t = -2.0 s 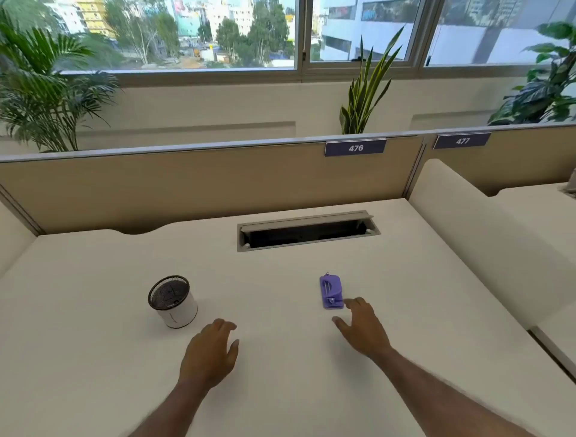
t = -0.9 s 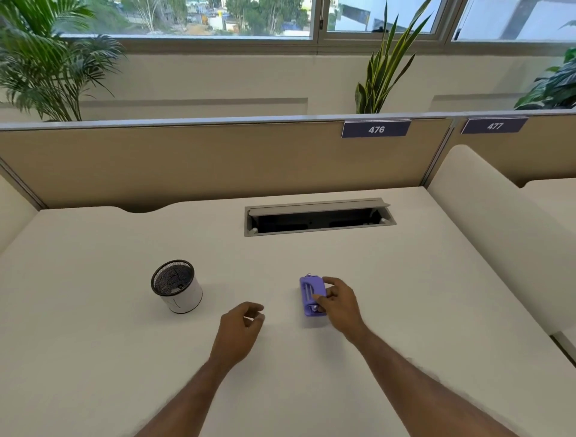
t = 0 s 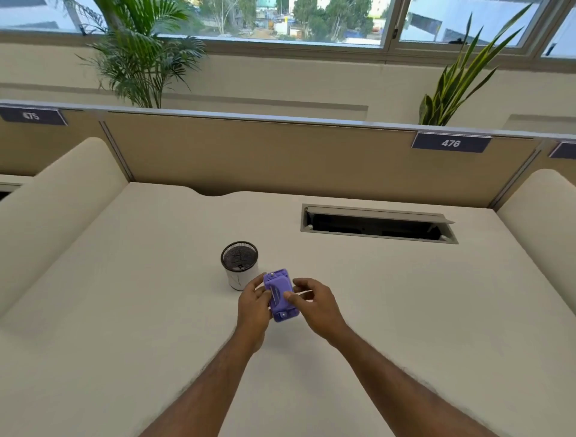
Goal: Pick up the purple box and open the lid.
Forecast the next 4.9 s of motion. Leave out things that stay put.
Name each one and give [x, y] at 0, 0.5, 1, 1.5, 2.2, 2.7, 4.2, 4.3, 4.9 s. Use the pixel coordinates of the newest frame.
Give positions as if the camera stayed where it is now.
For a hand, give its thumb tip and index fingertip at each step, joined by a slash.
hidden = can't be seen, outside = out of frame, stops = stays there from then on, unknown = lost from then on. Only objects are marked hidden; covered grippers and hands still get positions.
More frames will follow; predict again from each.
purple box-shaped hole punch: [281, 295] [259, 288] [232, 293] [216, 281] [213, 261] [215, 262] [213, 260] stops
translucent plastic lid: hidden hidden [234, 286] [213, 277] [207, 256] [208, 256] [246, 228] [249, 230] [264, 254]
left hand: [270, 290]/[270, 276] [252, 270]/[256, 267] [211, 272]/[246, 270] [194, 262]/[233, 262] [189, 246]/[232, 246] [191, 244]/[229, 244] [189, 242]/[216, 242] [188, 242]/[214, 242] [186, 244]/[212, 245]
right hand: [287, 292]/[294, 280] [249, 298]/[256, 274] [232, 311]/[236, 285] [220, 304]/[226, 285] [217, 273]/[218, 269] [230, 265]/[223, 263] [266, 234]/[267, 231] [268, 236]/[270, 233] [285, 252]/[282, 251]

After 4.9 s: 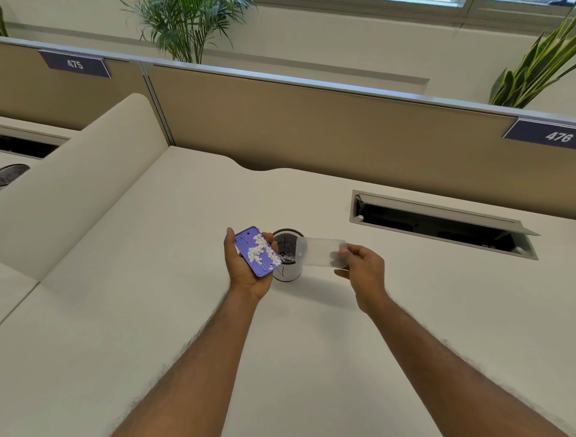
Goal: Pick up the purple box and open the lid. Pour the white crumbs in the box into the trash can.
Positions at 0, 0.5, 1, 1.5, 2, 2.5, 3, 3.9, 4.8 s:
purple box-shaped hole punch: [257, 251] [256, 246] [259, 234] [268, 229] [265, 226] [265, 227] [264, 228] [267, 223] [269, 221]
translucent plastic lid: [321, 252] [323, 300] stops
white paper crumbs: [262, 251] [262, 246] [266, 236] [274, 232] [277, 236] [277, 239] [277, 241] [276, 237] hidden
left hand: [234, 229]/[261, 232] [233, 223]/[260, 226] [237, 212]/[260, 217] [250, 207]/[271, 211] [247, 204]/[266, 208] [247, 205]/[265, 208] [249, 206]/[265, 210] [253, 200]/[267, 205] [260, 196]/[270, 202]
right hand: [341, 250]/[338, 248] [340, 290]/[340, 290] [341, 248]/[338, 247] [281, 214]/[272, 206] [288, 228]/[274, 221] [289, 229]/[278, 222] [294, 234]/[280, 227] [288, 232]/[286, 227] [280, 238]/[280, 236]

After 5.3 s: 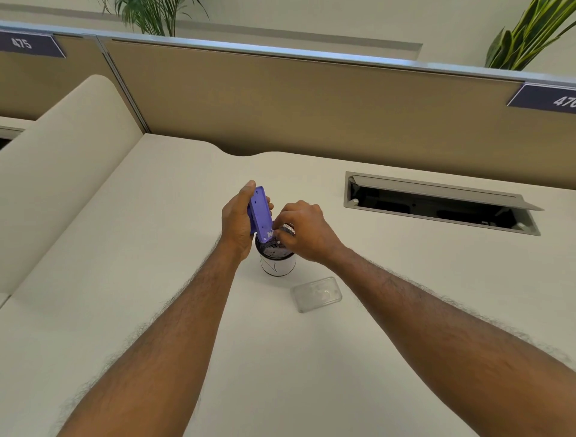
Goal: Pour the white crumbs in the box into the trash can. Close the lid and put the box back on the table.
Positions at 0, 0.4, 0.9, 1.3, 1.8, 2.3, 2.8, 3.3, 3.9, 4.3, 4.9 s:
purple box-shaped hole punch: [261, 214] [267, 219] [270, 218] [261, 212] [266, 218] [286, 213] [257, 213] [250, 227] [274, 264] [293, 293] [305, 311]
translucent plastic lid: [316, 294] [316, 294] [316, 294] [316, 294] [316, 294] [316, 294] [314, 296] [319, 294] [345, 268] [351, 295] [315, 326]
left hand: [249, 187]/[261, 193] [271, 184]/[273, 194] [278, 187]/[280, 192] [251, 186]/[268, 189] [264, 193]/[274, 194] [301, 215]/[299, 210] [235, 188]/[256, 192] [222, 204]/[250, 204] [243, 238]/[277, 238] [264, 263]/[297, 259] [284, 283]/[314, 269]
right hand: [275, 230]/[273, 227] [283, 238]/[269, 233] [290, 238]/[276, 231] [289, 232]/[279, 227] [301, 235]/[290, 232] [317, 279]/[314, 266] [315, 307]/[310, 283] [315, 302]/[318, 279] [340, 259]/[329, 252] [341, 265]/[345, 251] [324, 288]/[319, 277]

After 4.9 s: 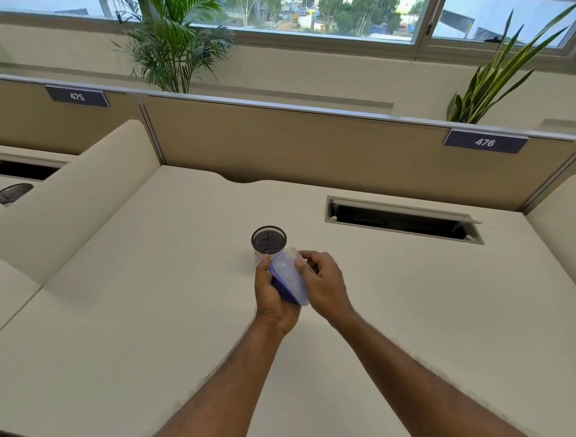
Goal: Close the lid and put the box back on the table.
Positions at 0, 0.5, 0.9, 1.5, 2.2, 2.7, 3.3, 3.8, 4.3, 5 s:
purple box-shaped hole punch: [287, 279] [290, 280] [290, 277] [287, 281] [285, 277] [283, 274] [292, 276] [291, 280] [292, 282] [340, 289]
left hand: [272, 255]/[295, 250] [271, 257]/[294, 255] [274, 255]/[302, 254] [272, 256]/[294, 255] [268, 255]/[289, 254] [269, 256]/[290, 253] [270, 252]/[291, 249] [271, 254]/[291, 253] [271, 256]/[291, 260] [317, 274]/[326, 288]
right hand: [300, 258]/[297, 253] [277, 282]/[290, 252] [280, 281]/[292, 248] [281, 290]/[281, 261] [302, 284]/[297, 277] [295, 279]/[294, 281] [319, 270]/[315, 289] [314, 275]/[314, 283] [307, 290]/[307, 282] [353, 284]/[357, 279]

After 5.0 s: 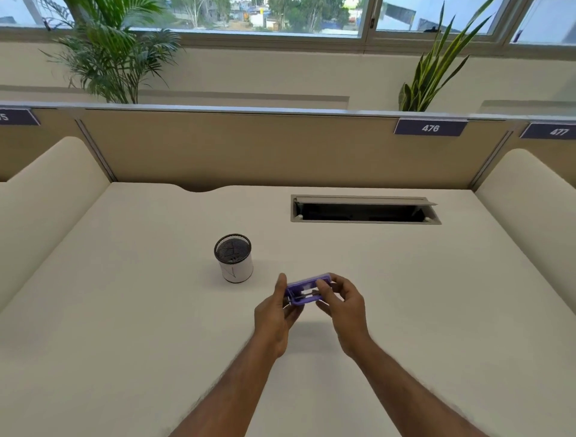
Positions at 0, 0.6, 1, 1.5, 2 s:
purple box-shaped hole punch: [309, 290] [366, 285] [379, 288] [386, 284] [391, 279]
left hand: [284, 279]/[296, 290] [344, 278]/[354, 290] [354, 263]/[361, 285] [375, 275]/[377, 276] [377, 272]/[381, 275]
right hand: [320, 284]/[324, 277] [352, 283]/[375, 267] [375, 284]/[386, 295] [396, 278]/[391, 293] [395, 270]/[394, 283]

